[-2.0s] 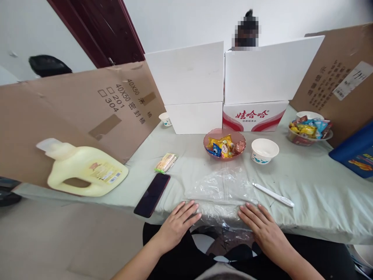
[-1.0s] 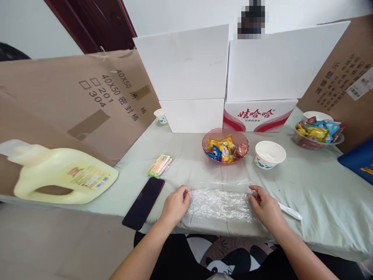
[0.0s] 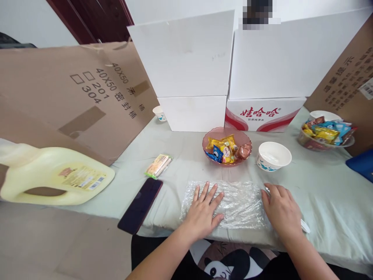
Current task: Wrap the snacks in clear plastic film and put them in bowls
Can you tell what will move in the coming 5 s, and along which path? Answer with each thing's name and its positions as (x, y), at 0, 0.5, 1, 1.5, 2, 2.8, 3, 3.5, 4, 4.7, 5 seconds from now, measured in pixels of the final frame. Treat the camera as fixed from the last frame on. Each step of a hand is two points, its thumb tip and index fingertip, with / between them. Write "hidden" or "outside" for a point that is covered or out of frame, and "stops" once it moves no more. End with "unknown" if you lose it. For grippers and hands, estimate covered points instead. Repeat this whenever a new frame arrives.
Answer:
clear plastic film sheet: (227, 205) (222, 205) (224, 218) (224, 204) (224, 204) (234, 224) (231, 221) (223, 204) (223, 207) (223, 204) (227, 208)
left hand: (222, 215)/(224, 194) (198, 208)/(198, 188) (182, 231)/(189, 231) (189, 191)/(191, 190) (208, 202)/(209, 189) (241, 258)/(245, 240) (243, 272)/(251, 254) (225, 233)/(214, 193) (226, 231)/(223, 213) (218, 201)/(224, 194) (222, 204)/(226, 192)
right hand: (262, 190)/(263, 183) (245, 214)/(249, 190) (271, 250)/(262, 243) (259, 206)/(257, 203) (240, 216)/(239, 200) (277, 261)/(264, 253) (278, 261)/(268, 259) (219, 188)/(215, 180) (217, 187)/(212, 183) (226, 213)/(219, 203) (246, 246)/(232, 228)

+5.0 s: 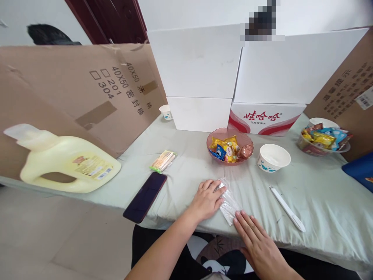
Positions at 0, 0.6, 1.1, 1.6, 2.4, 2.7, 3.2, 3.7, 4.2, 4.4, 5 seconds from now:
clear plastic film sheet: (228, 204) (230, 202) (225, 201) (227, 198) (268, 153) hidden hidden hidden hidden hidden hidden
clear plastic film wrapper: (164, 162) (164, 162) (164, 162) (164, 162) (164, 162) (164, 162) (164, 162) (162, 162) (199, 174) (224, 191) (229, 189)
green-edged cracker packet: (163, 160) (163, 160) (163, 160) (163, 160) (163, 160) (163, 160) (163, 160) (161, 162) (199, 174) (224, 191) (229, 189)
left hand: (223, 200)/(227, 189) (225, 205)/(229, 204) (221, 200)/(227, 193) (223, 204)/(224, 193) (214, 197)/(222, 195) (215, 198)/(222, 194) (174, 197)/(180, 182) (155, 195)/(156, 174) (193, 186)/(192, 168) (217, 197)/(220, 183) (216, 176)/(216, 174)
right hand: (244, 240)/(232, 221) (238, 217)/(227, 215) (228, 192)/(227, 192) (239, 186)/(235, 184) (274, 156)/(272, 156) (256, 152)/(260, 154) unknown

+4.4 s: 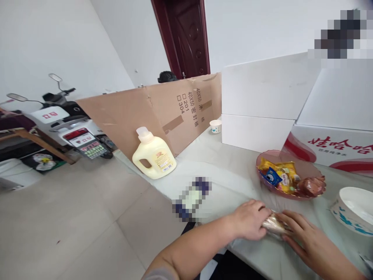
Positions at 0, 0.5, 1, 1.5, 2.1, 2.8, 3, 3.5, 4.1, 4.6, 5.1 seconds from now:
clear plastic film wrapper: (275, 226) (286, 227) (285, 225) (294, 237) (291, 232) (294, 231) (294, 230) (303, 239) (293, 230) (303, 240) (308, 247)
green-edged cracker packet: (275, 226) (285, 227) (285, 226) (290, 234) (287, 230) (290, 229) (289, 227) (291, 234) (288, 233) (298, 239) (284, 235)
green-edged cracker packet: hidden hidden hidden hidden hidden hidden hidden hidden hidden (288, 253) (283, 266)
white utility knife: outside outside outside outside outside (367, 268) (333, 252) outside outside stops
left hand: (267, 229)/(270, 212) (269, 203)/(267, 201) (265, 201)/(265, 201) (237, 206)/(241, 199) (254, 210)/(249, 193) (288, 241)/(303, 243) (288, 243)/(298, 245) (261, 210)/(261, 208) (265, 219)/(269, 210) (280, 252)/(275, 252) (287, 251)/(286, 228)
right hand: (283, 232)/(274, 214) (310, 231)/(302, 220) (300, 242)/(297, 229) (354, 261)/(349, 249) (324, 249)/(338, 234) outside/(366, 266) (318, 245)/(305, 234) outside (309, 240)/(304, 229) outside/(314, 267) outside

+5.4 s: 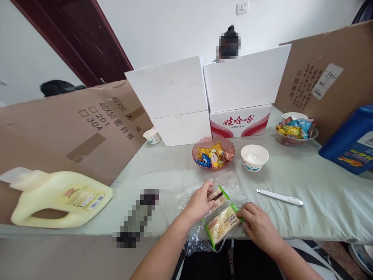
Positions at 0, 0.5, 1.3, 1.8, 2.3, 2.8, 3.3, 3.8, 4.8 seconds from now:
clear plastic film wrapper: (211, 215) (211, 215) (211, 215) (211, 215) (218, 208) (219, 209) (217, 209) (215, 201) (220, 197)
green-edged cracker packet: (216, 199) (224, 221) (198, 165) (213, 142) (209, 143) stops
green-edged cracker packet: (223, 224) (232, 224) (206, 170) (209, 157) (212, 148) stops
left hand: (215, 202)/(214, 188) (231, 227)/(227, 211) (206, 160)/(200, 156) (214, 144)/(215, 135) (213, 196)/(213, 192) (200, 264)/(204, 251) (180, 213)/(181, 212) (187, 197)/(181, 190) (224, 208)/(220, 188)
right hand: (250, 221)/(238, 219) (247, 218)/(240, 217) (243, 214)/(240, 219) (243, 215)/(239, 218) (242, 216)/(239, 221) (247, 233)/(245, 239) (254, 225)/(253, 227) (243, 191)/(244, 188) (246, 180)/(249, 182)

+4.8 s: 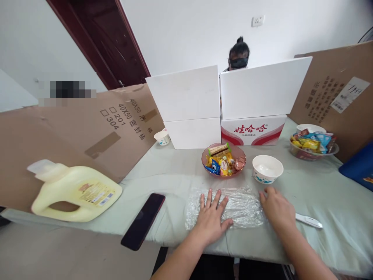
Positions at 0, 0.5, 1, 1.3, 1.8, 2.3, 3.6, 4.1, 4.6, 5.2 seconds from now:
clear plastic film wrapper: (230, 208) (223, 212) (231, 229) (233, 227) (229, 220) (226, 219) (232, 216) (229, 217) (238, 224) (238, 220)
left hand: (233, 221)/(229, 198) (205, 214)/(202, 195) (192, 246)/(202, 238) (192, 235)/(197, 239) (194, 207)/(195, 199) (225, 232)/(221, 206) outside/(242, 229) (226, 223)/(230, 219) (241, 246)/(243, 226) (236, 237)/(241, 227)
right hand: (257, 193)/(260, 195) (242, 218)/(244, 196) (272, 264)/(260, 248) (278, 250)/(270, 244) (261, 216)/(259, 209) (226, 237)/(227, 212) (239, 200)/(236, 198) (238, 204)/(236, 205) (240, 216)/(238, 217) (235, 198)/(235, 200)

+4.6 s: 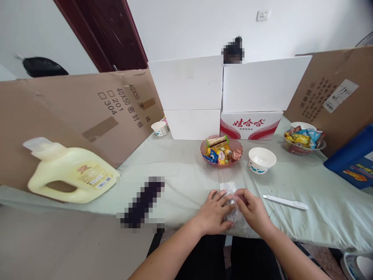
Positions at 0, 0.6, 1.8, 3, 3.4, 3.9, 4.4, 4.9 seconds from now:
clear plastic film wrapper: (233, 205) (233, 203) (235, 203) (238, 209) (234, 198) (231, 197) (236, 195) (235, 199)
left hand: (234, 225)/(237, 208) (231, 217)/(235, 209) (230, 199)/(235, 193) (235, 211)/(240, 194) (230, 206)/(236, 184) (225, 196)/(231, 182) (232, 203)/(229, 195) (220, 194)/(227, 187)
right hand: (236, 198)/(234, 199) (231, 185)/(231, 187) (239, 214)/(245, 220) (245, 231)/(238, 230) (235, 198)/(231, 197) (230, 187)/(233, 189) (239, 182)/(241, 183) (240, 200)/(235, 201)

